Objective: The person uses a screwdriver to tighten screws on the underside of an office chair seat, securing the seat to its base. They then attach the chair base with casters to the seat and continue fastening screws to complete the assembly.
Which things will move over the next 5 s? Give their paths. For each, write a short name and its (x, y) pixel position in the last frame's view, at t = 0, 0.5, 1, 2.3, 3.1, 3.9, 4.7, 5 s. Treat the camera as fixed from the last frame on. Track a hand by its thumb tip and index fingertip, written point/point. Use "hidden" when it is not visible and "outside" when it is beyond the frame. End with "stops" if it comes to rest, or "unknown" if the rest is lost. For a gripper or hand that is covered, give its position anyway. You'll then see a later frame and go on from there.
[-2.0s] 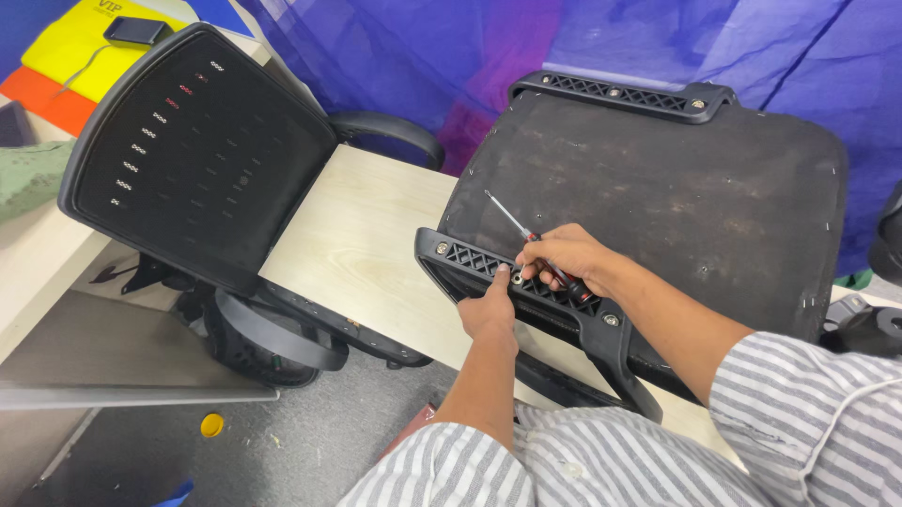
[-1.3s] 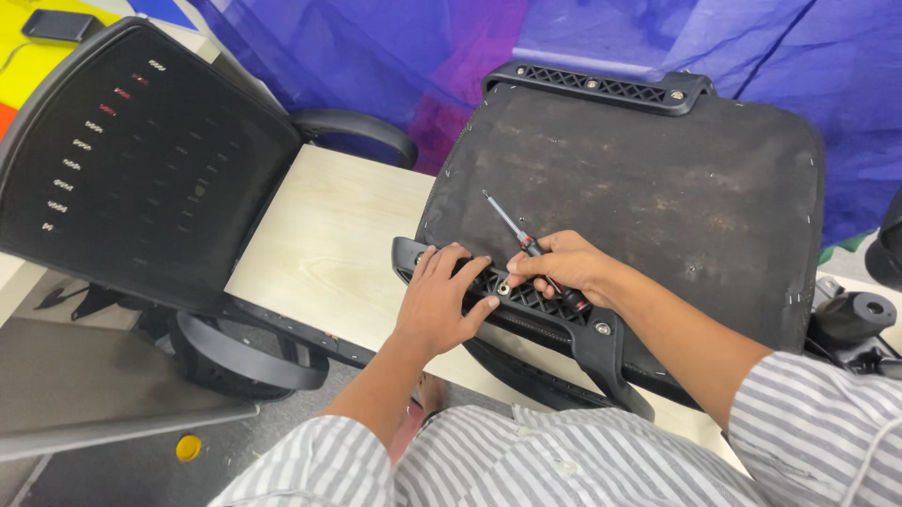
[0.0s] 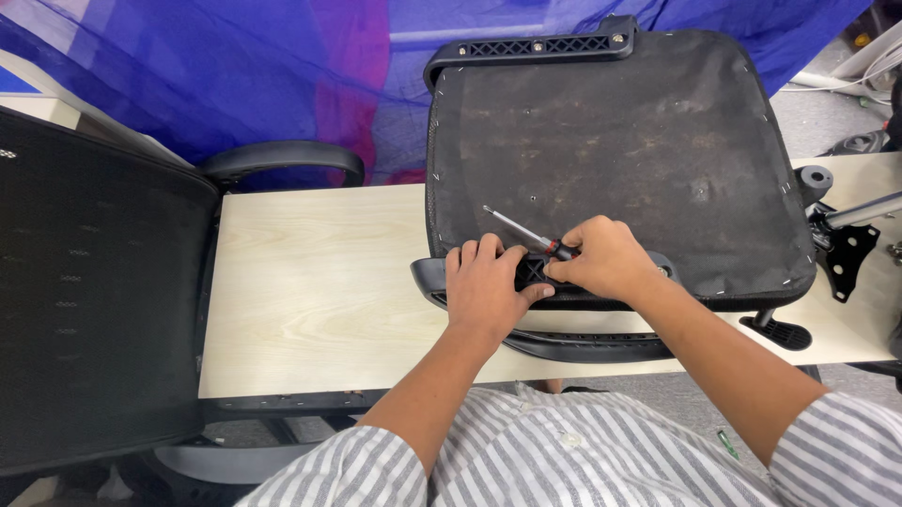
black and red screwdriver: (550, 245) (548, 250) (554, 251) (615, 181) (626, 202) (640, 211) (645, 230) (642, 236)
silver screw: (547, 269) (544, 266) hidden (566, 262) (566, 262) (577, 262) stops
left hand: (552, 294)/(520, 256) (555, 292)/(525, 253) (560, 287)/(530, 250) (580, 274)/(537, 245) stops
right hand: (553, 272)/(569, 270) (549, 268)/(570, 269) (558, 269)/(574, 265) (632, 187)/(641, 158) (638, 190)/(624, 136) (648, 194)/(627, 146) (656, 223)/(664, 193) (646, 241)/(663, 220)

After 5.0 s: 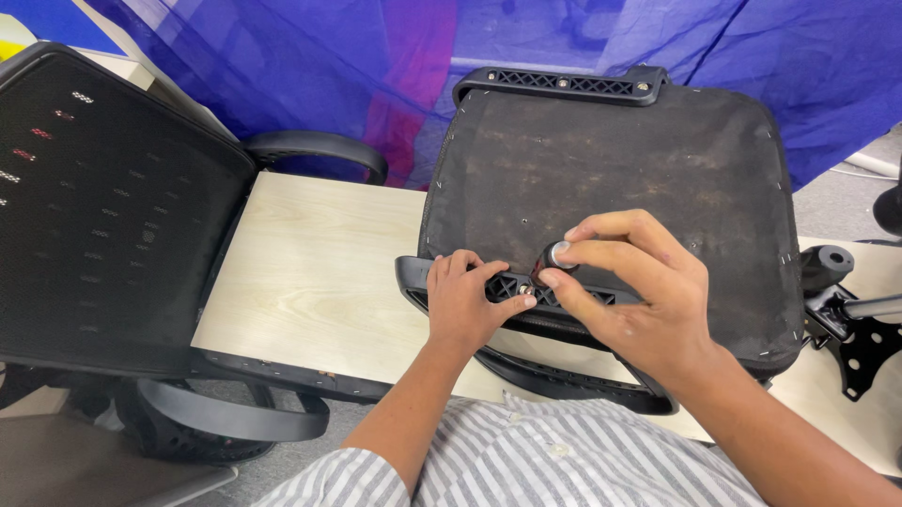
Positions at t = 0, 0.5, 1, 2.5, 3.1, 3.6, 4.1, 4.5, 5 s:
black and red screwdriver: (545, 266) (548, 261) (542, 259) (540, 247) (525, 247) (528, 245) (538, 247) (501, 260) (483, 265)
left hand: (533, 304)/(502, 270) (532, 305)/(504, 269) (532, 302)/(514, 270) (535, 301)/(520, 293) (527, 300)/(521, 294) (524, 302)/(522, 296) (528, 297)/(518, 292) (538, 287)/(510, 258) (540, 284)/(510, 254)
right hand: (552, 273)/(563, 254) (571, 262)/(568, 243) (561, 266)/(553, 240) (521, 261)/(540, 225) (535, 250)/(514, 212) (544, 243)/(515, 207) (539, 269)/(536, 227) (520, 294)/(486, 271) (504, 279)/(476, 267)

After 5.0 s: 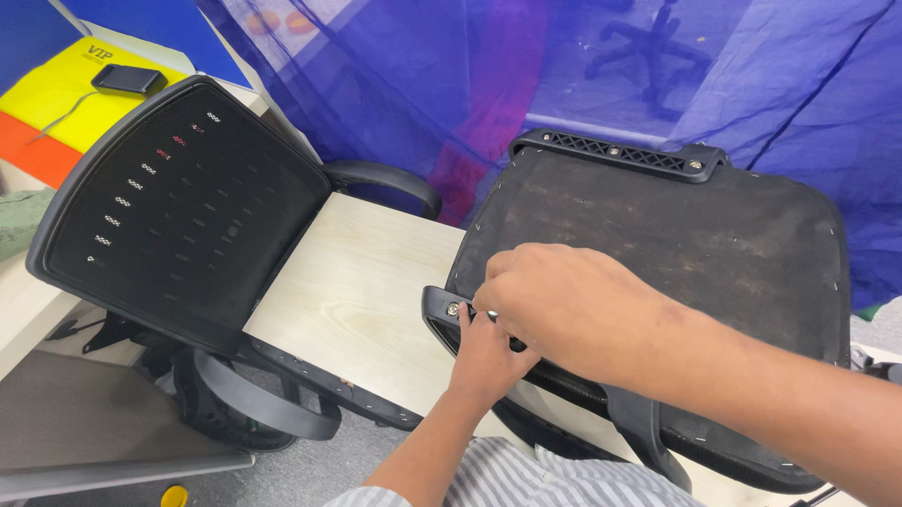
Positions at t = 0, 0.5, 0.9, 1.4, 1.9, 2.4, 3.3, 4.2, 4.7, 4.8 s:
black and red screwdriver: (495, 314) (506, 296) (524, 307) (528, 308) (515, 301) (512, 311) (506, 295) (527, 290) (527, 297) (530, 298)
left hand: (554, 341)/(530, 306) (535, 343)/(526, 337) (538, 347)/(532, 336) (539, 343)/(522, 342) (535, 340)/(522, 341) (530, 340)/(518, 340) (533, 345)/(525, 336) (534, 342)/(522, 342) (530, 346)/(527, 338) (530, 347)/(528, 337)
right hand: (512, 330)/(489, 314) (497, 300)/(529, 281) (479, 286)/(530, 251) (473, 272)/(495, 261) (537, 307)/(495, 293) (515, 331)/(489, 297) (474, 309)/(534, 282) (539, 314)/(498, 273) (530, 307)/(499, 269) (527, 307)/(501, 266)

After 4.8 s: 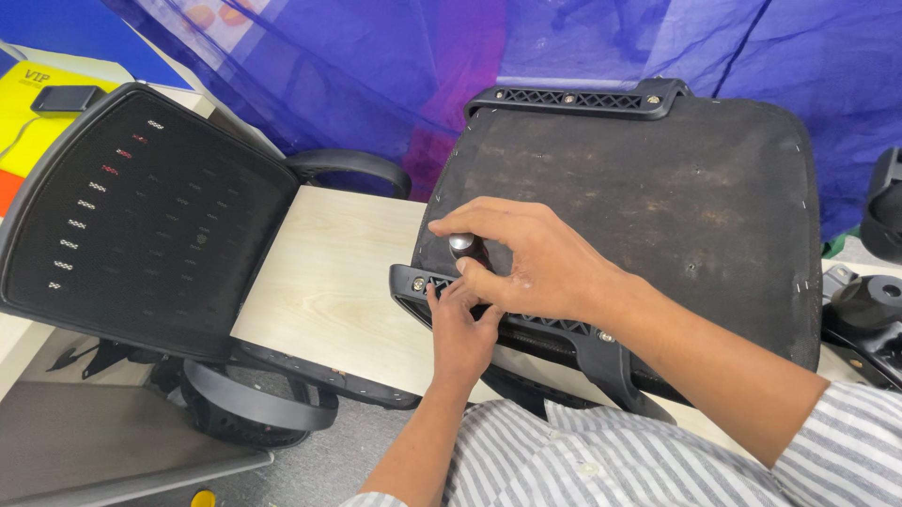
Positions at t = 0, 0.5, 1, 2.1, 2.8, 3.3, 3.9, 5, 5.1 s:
black and red screwdriver: (471, 255) (477, 263) (474, 263) (471, 272) (476, 279) (477, 289) (473, 286) (494, 255) (491, 253)
silver screw: hidden hidden hidden (476, 314) (480, 311) (481, 318) (481, 320) (495, 307) (495, 307)
left hand: (504, 307)/(502, 298) (505, 306)/(505, 298) (522, 307)/(503, 296) (521, 302)/(509, 299) (522, 304)/(515, 296) (526, 310)/(510, 297) (524, 310)/(513, 294) stops
right hand: (470, 265)/(437, 228) (491, 266)/(445, 242) (460, 278)/(458, 229) (486, 265)/(474, 237) (496, 270)/(477, 248) (478, 288)/(465, 263) (479, 280)/(471, 261) (467, 273)/(497, 229) (466, 272)/(492, 236)

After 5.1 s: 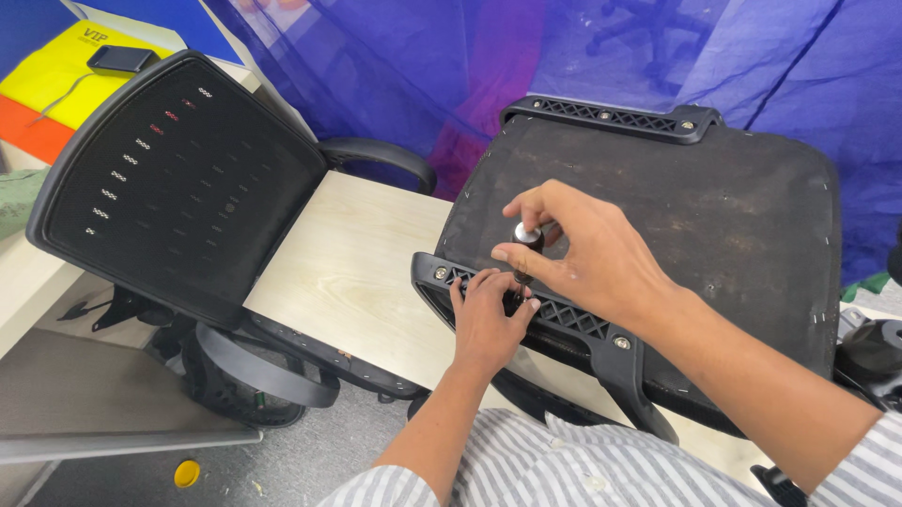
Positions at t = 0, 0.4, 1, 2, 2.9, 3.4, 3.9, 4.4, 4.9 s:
black and red screwdriver: (527, 242) (513, 249) (514, 257) (521, 259) (532, 250) (552, 250) (530, 245) (521, 245) (526, 239)
left hand: (536, 305)/(524, 300) (537, 307)/(521, 300) (543, 308)/(522, 292) (531, 304)/(529, 295) (531, 301)/(515, 296) (527, 300)/(517, 297) (517, 299)/(514, 294) (515, 299)/(519, 294) (535, 306)/(511, 290)
right hand: (501, 256)/(531, 226) (505, 260)/(511, 233) (515, 260)/(516, 243) (538, 260)/(510, 231) (517, 261)/(531, 224) (532, 256)/(518, 243) (532, 249)/(506, 220) (529, 253)/(508, 220) (511, 256)/(543, 232)

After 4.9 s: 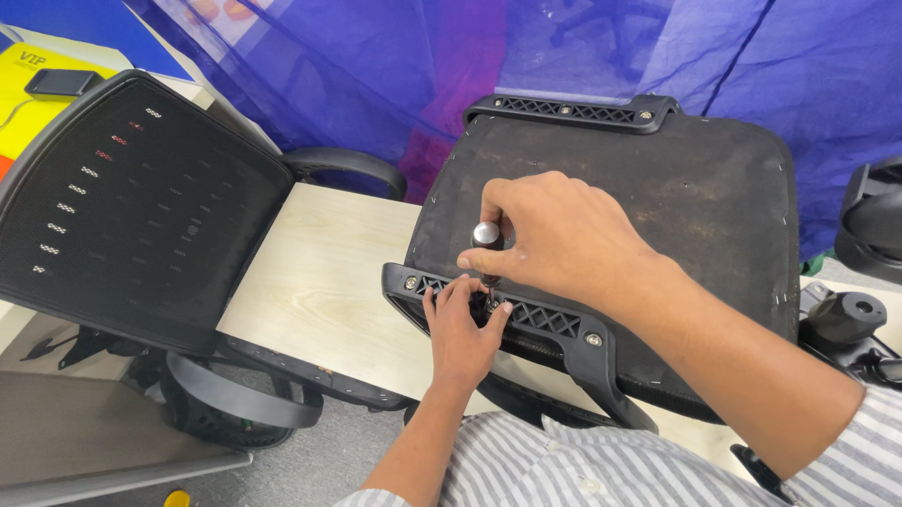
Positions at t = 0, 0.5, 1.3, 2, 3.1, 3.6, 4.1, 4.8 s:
black and red screwdriver: (488, 246) (496, 247) (485, 245) (480, 250) (469, 254) (461, 257) (477, 274) (446, 262)
left hand: (510, 309)/(485, 294) (505, 299)/(490, 299) (493, 303)/(491, 301) (500, 312)/(491, 292) (496, 302)/(488, 306) (495, 302)/(491, 298) (498, 303)/(491, 301) (488, 301)/(492, 302)
right hand: (474, 265)/(505, 238) (467, 254)/(495, 227) (485, 260)/(472, 236) (466, 275)/(505, 243) (482, 273)/(475, 251) (466, 277)/(495, 241) (447, 253)/(493, 236) (456, 278)/(421, 247)

